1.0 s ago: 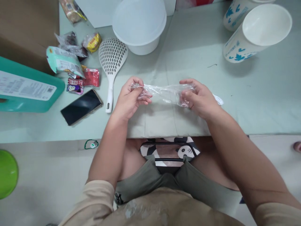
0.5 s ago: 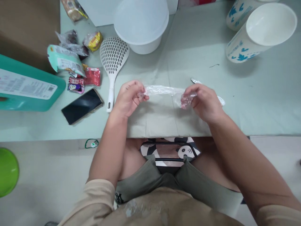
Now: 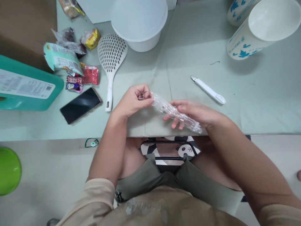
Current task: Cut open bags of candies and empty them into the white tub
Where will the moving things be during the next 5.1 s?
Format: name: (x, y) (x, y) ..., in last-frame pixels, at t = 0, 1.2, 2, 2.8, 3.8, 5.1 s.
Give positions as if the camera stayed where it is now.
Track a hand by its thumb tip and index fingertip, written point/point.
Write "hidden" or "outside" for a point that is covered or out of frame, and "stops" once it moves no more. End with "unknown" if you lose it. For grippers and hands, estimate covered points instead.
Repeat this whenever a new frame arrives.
clear plastic wrap: (175, 113) (170, 106) (163, 89) (300, 17) hidden hidden
left hand: (155, 104)/(144, 100) (169, 101)/(168, 100) (167, 88)/(166, 91) (187, 93)/(184, 93) (171, 100)/(174, 105) (162, 61)/(157, 70)
right hand: (170, 109)/(163, 110) (168, 112)/(167, 123) (169, 103)/(162, 96) (283, 29)/(284, 24) (200, 86)/(195, 88) outside

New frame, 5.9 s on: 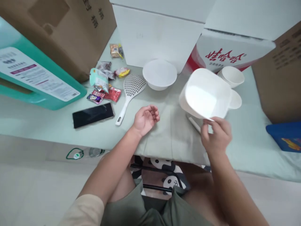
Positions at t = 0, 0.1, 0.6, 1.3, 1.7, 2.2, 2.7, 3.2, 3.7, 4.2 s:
white rectangular tub: (206, 95) (193, 98) (190, 90) stops
red candy packets: (113, 94) (113, 94) (113, 94) (113, 98) (137, 103) (175, 117) (165, 111) (162, 109) (163, 113) (165, 111)
clear plastic candy wrapping: (113, 94) (113, 94) (113, 94) (112, 98) (136, 103) (175, 117) (165, 111) (162, 109) (164, 113) (165, 111)
white utility knife: (195, 124) (195, 124) (195, 124) (195, 124) (195, 124) (195, 124) (196, 125) (174, 124) (170, 118) (169, 118)
left hand: (149, 107)/(154, 110) (148, 106)/(152, 109) (140, 102)/(143, 105) (96, 102)/(100, 112) (111, 99)/(117, 115) (167, 114)/(163, 111) (169, 113)/(162, 110) (158, 104)/(159, 105) (165, 113)/(164, 113) (166, 112)/(165, 114)
right hand: (208, 125)/(204, 124) (195, 119)/(191, 120) (180, 116)/(179, 112) (114, 100)/(114, 97) (137, 108)/(139, 103) (178, 118)/(171, 117) (192, 129)/(196, 124) (175, 126)/(174, 126) (171, 126)/(169, 118) (170, 126)/(167, 116)

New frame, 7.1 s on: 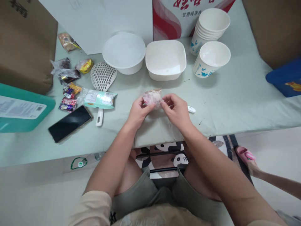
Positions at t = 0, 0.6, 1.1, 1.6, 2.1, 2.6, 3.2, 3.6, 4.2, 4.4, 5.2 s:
red candy packets: (153, 99) (149, 96) (148, 106) (149, 107) (144, 104) (139, 101) (147, 109) (149, 105) (154, 103) (151, 102) (156, 101)
clear plastic candy wrapping: (153, 99) (149, 96) (148, 106) (149, 107) (146, 108) (145, 113) (150, 122) (147, 115) (155, 102) (154, 96) (155, 94)
left hand: (156, 102)/(153, 95) (153, 98)/(150, 95) (148, 95)/(149, 95) (146, 92)/(152, 96) (130, 85)/(144, 91) (123, 85)/(138, 89) (140, 88)/(146, 103) (152, 104)/(152, 99) (153, 105)/(154, 100) (155, 103)/(152, 98) (159, 107)/(146, 98)
right hand: (161, 103)/(161, 102) (157, 101)/(158, 104) (151, 107)/(153, 105) (153, 108)/(151, 105) (154, 114)/(155, 117) (156, 115)/(157, 123) (154, 111)/(153, 110) (160, 102)/(162, 103) (176, 88)/(179, 90) (167, 95)/(172, 94) (155, 102)/(156, 103)

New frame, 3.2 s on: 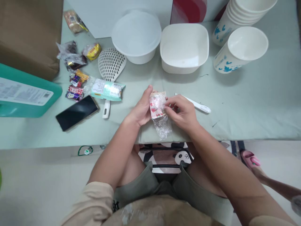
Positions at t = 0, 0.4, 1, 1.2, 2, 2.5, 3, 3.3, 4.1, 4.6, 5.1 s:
red candy packets: (158, 105) (161, 100) (166, 99) (164, 97) (170, 97) (168, 99) (159, 103) (159, 102) (162, 96) (162, 98) (166, 93)
clear plastic candy wrapping: (161, 119) (157, 112) (168, 98) (168, 91) (170, 89) (168, 95) (159, 100) (158, 100) (163, 85) (163, 88) (167, 86)
mint green snack packet: (106, 90) (106, 90) (106, 90) (106, 90) (106, 90) (106, 90) (109, 89) (102, 86) (92, 87) stops
left hand: (153, 80)/(158, 97) (166, 99)/(165, 94) (166, 101)/(167, 95) (169, 99)/(165, 92) (173, 103)/(159, 92) (137, 94)/(137, 95) (119, 99)/(118, 87) (112, 95)/(114, 86) (157, 104)/(156, 101) (154, 101)/(154, 104) (168, 110)/(155, 105)
right hand: (166, 107)/(165, 106) (174, 97)/(175, 99) (195, 83)/(196, 86) (183, 91)/(187, 90) (170, 97)/(168, 98) (169, 96)/(172, 99) (158, 102)/(163, 104) (158, 102)/(162, 104) (159, 101)/(165, 104) (159, 99)/(165, 102) (166, 93)/(167, 94)

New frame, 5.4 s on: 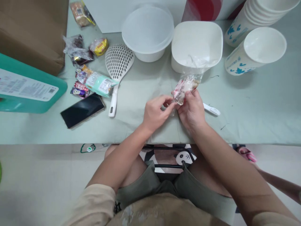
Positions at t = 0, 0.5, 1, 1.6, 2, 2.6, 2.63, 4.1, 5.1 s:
red candy packets: (184, 88) (187, 95) (179, 96) (177, 99) (172, 103) (167, 103) (167, 103) (177, 101) (212, 86)
clear plastic candy wrapping: (187, 82) (185, 90) (175, 96) (172, 98) (171, 99) (167, 102) (168, 102) (167, 103) (158, 99)
left hand: (177, 103)/(174, 105) (166, 94)/(160, 101) (177, 103)/(169, 104) (167, 94)/(159, 99) (175, 98)/(165, 99) (163, 86)/(157, 92) (165, 87)/(158, 93) (162, 87)/(156, 96) (145, 80)/(142, 91)
right hand: (185, 89)/(185, 92) (190, 92)/(190, 93) (180, 95)/(180, 95) (181, 96)/(176, 92) (176, 99)/(173, 97) (176, 97)/(171, 93) (176, 97)/(170, 93) (176, 102)/(172, 98) (215, 78)/(209, 80)

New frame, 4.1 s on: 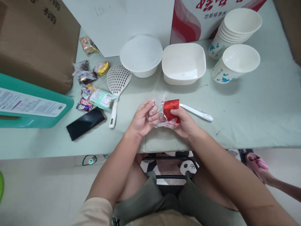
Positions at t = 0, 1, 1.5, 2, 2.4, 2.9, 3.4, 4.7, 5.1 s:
red candy packets: (171, 110) (201, 95) (203, 96) (199, 63) (187, 69) stops
clear plastic candy wrapping: (161, 113) (153, 109) (159, 106) (145, 113) (150, 115) (183, 107) (173, 97) (160, 107) (165, 109)
left hand: (155, 99)/(150, 107) (140, 94)/(138, 103) (148, 94)/(146, 101) (135, 98)/(130, 108) (149, 100)/(143, 106) (176, 117)/(170, 110) (158, 105)/(156, 107) (141, 101)/(138, 108) (149, 103)/(146, 106)
right hand: (168, 111)/(165, 108) (201, 89)/(197, 90) (198, 103)/(201, 96) (188, 78)/(188, 62) (173, 99)/(176, 84) (183, 105)/(184, 108) (193, 96)/(198, 95) (176, 107)/(181, 112) (171, 112)/(173, 111)

